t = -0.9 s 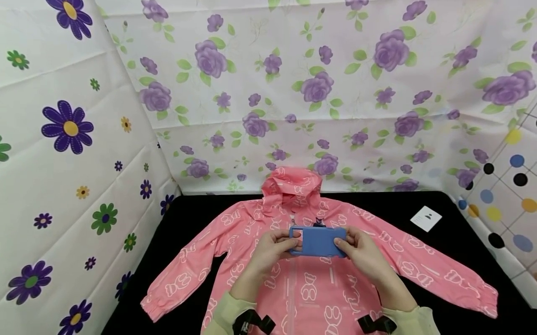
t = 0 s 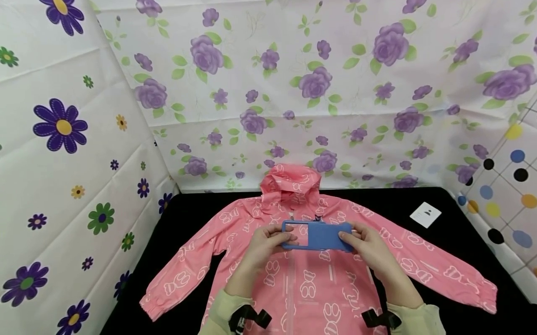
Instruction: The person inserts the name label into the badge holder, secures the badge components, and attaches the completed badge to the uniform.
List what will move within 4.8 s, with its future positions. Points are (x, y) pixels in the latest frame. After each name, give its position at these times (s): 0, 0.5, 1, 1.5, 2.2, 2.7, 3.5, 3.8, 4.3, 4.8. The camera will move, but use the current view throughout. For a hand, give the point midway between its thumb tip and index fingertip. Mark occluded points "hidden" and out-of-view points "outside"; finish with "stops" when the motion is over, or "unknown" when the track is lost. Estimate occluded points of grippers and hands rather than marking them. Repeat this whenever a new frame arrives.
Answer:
blue badge holder frame: (305, 235) (301, 232) (297, 229) (296, 227) (297, 228) stops
blue badge holder back cover: (330, 236) (337, 233) (347, 226) (347, 229) (339, 247) (335, 252) stops
right hand: (335, 228) (342, 223) (355, 217) (353, 217) (343, 235) (339, 240) (339, 241) (340, 243) stops

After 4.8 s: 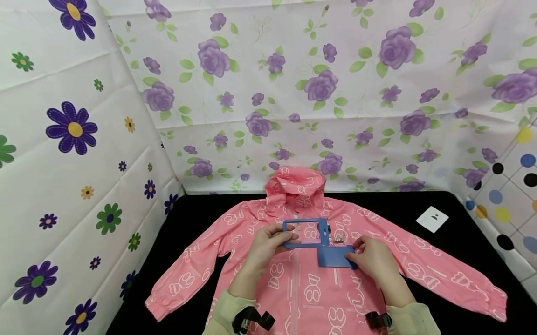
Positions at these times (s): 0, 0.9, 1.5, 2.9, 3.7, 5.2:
blue badge holder frame: (305, 233) (317, 246) (321, 251) (324, 253) (320, 251) (318, 248)
left hand: (290, 228) (301, 239) (306, 244) (308, 245) (304, 243) (303, 241)
right hand: (345, 249) (380, 234) (427, 219) (424, 230) (425, 233) (429, 226)

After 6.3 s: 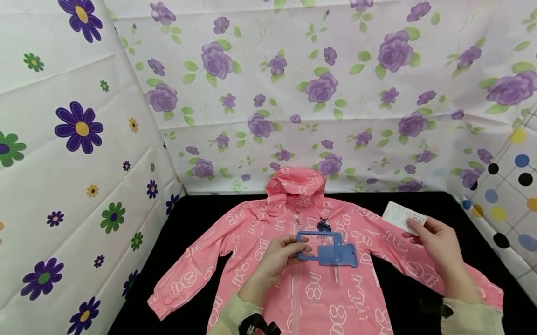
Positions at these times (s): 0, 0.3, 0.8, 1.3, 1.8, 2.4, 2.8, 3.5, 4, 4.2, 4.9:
white name label card: (404, 219) (366, 229) (345, 239) (347, 240) (345, 242) (337, 244) (334, 244) (328, 245) (325, 246) (322, 244) (320, 245)
right hand: (399, 218) (368, 223) (345, 231) (348, 230) (345, 230) (338, 232) (334, 233) (330, 235) stops

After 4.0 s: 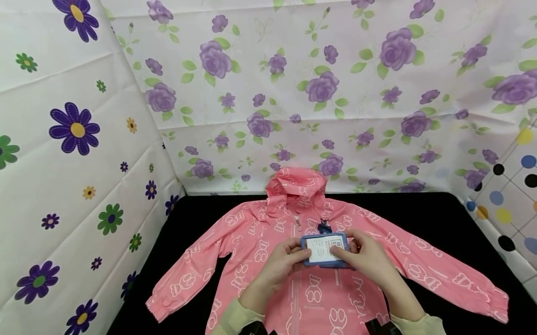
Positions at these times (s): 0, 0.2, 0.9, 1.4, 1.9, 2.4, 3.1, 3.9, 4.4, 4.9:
blue badge holder frame: (323, 249) (322, 247) (323, 248) (315, 241) (309, 236) stops
white name label card: (325, 248) (323, 246) (320, 247) (314, 241) (307, 236) stops
left hand: (308, 246) (306, 244) (306, 245) (300, 239) (293, 234) stops
right hand: (329, 240) (331, 239) (329, 240) (344, 228) (351, 235) (346, 238) (348, 244) (347, 245) (347, 248) (346, 250)

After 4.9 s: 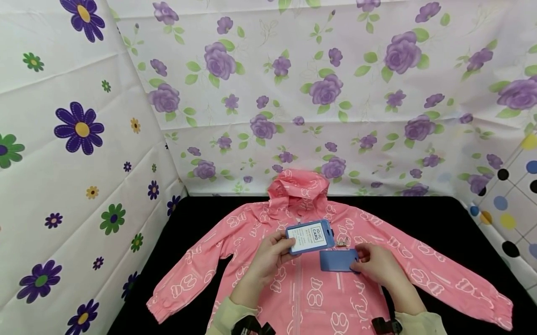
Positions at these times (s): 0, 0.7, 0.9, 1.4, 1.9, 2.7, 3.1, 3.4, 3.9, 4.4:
blue badge holder back cover: (340, 261) (340, 260) (340, 259) (345, 253) (355, 232) (353, 230) (349, 234) stops
right hand: (348, 253) (348, 254) (349, 257) (351, 253) (361, 228) (363, 222) (359, 225) stops

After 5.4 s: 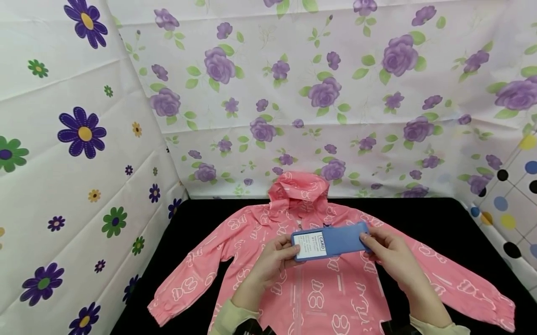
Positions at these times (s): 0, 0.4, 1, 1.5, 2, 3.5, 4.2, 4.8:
blue badge holder frame: (315, 244) (316, 245) (315, 243) (318, 246) (321, 248) (325, 257) (327, 262) (323, 258)
blue badge holder back cover: (346, 239) (342, 241) (341, 240) (337, 244) (333, 247) (327, 257) (329, 262) (325, 258)
left hand: (298, 241) (298, 241) (297, 240) (300, 244) (302, 244) (303, 254) (305, 257) (302, 252)
right hand: (355, 228) (357, 229) (358, 226) (351, 234) (348, 239) (337, 250) (339, 255) (337, 248)

